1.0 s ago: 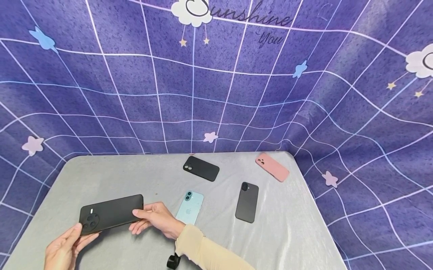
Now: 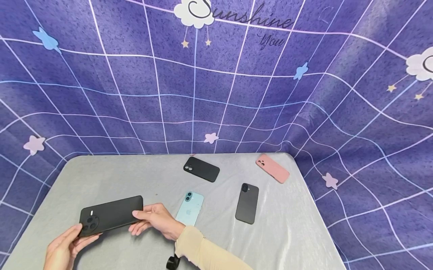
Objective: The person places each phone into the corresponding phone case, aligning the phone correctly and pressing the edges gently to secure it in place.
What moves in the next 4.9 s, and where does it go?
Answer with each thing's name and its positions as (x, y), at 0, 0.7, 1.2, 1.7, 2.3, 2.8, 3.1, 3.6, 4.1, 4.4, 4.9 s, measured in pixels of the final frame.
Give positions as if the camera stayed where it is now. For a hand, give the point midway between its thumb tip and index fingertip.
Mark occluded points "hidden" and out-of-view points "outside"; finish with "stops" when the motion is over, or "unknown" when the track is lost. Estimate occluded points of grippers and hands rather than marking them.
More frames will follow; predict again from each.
right hand: (128, 217) (124, 220) (127, 217) (126, 218) (125, 218) (126, 225) stops

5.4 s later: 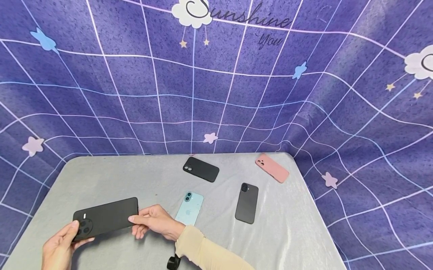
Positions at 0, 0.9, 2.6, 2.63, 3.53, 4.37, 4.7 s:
large black phone with round camera: (105, 218) (106, 222) (112, 231) (112, 231) (111, 233) (110, 233) (112, 229)
right hand: (126, 225) (126, 227) (128, 217) stops

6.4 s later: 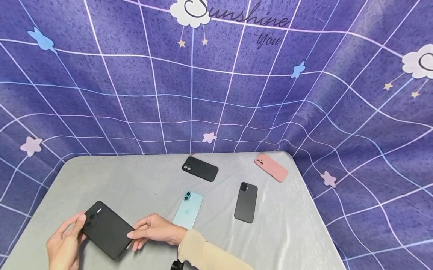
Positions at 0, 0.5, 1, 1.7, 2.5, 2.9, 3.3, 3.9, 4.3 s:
left hand: (81, 214) (78, 209) (87, 204) (96, 198) (107, 197) (109, 198) (110, 199) (108, 202) (116, 204)
right hand: (124, 238) (132, 233) (147, 227) (179, 204) (193, 197) (196, 195) (199, 192) (201, 190) (203, 186)

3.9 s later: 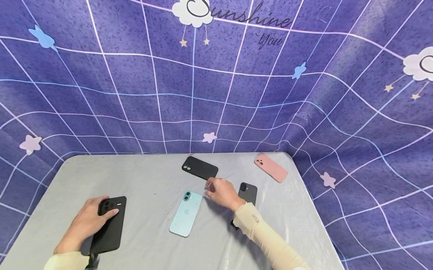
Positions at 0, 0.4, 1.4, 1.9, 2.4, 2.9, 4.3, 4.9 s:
left hand: (107, 201) (116, 204) (172, 211) (178, 211) (180, 215) (180, 213) (178, 208) (176, 210)
right hand: (201, 189) (203, 186) (203, 169) (202, 170) (200, 171) (200, 170) (200, 164) (200, 166)

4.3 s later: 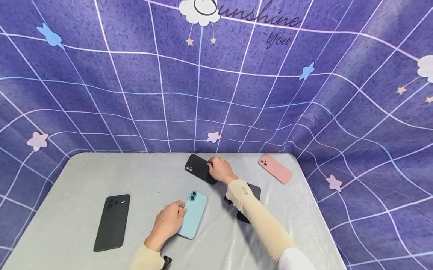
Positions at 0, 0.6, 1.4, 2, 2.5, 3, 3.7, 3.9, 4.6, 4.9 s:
light blue phone: (192, 214) (191, 215) (179, 215) (177, 213) (176, 209) (177, 203) stops
black phone case: (201, 169) (202, 171) (202, 177) (203, 181) (202, 187) (197, 193) (192, 196) stops
left hand: (181, 207) (179, 210) (167, 209) (164, 208) (162, 205) (164, 201) (170, 197) (172, 197) (175, 198) (175, 198)
right hand: (203, 163) (204, 166) (205, 172) (207, 177) (206, 184) (201, 192) (196, 196) (195, 197) stops

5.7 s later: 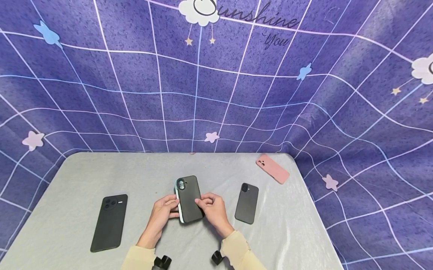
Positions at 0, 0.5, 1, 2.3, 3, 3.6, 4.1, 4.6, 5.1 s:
light blue phone: (179, 202) (179, 208) (187, 202) (188, 200) (190, 202) (191, 204) (192, 212) (190, 219) (188, 214)
black phone case: (189, 199) (189, 200) (188, 201) (188, 200) (190, 202) (191, 204) (192, 212) (190, 219) (188, 214)
right hand: (192, 201) (192, 201) (191, 202) (191, 201) (192, 203) (193, 204) (193, 210) (192, 216) (189, 210)

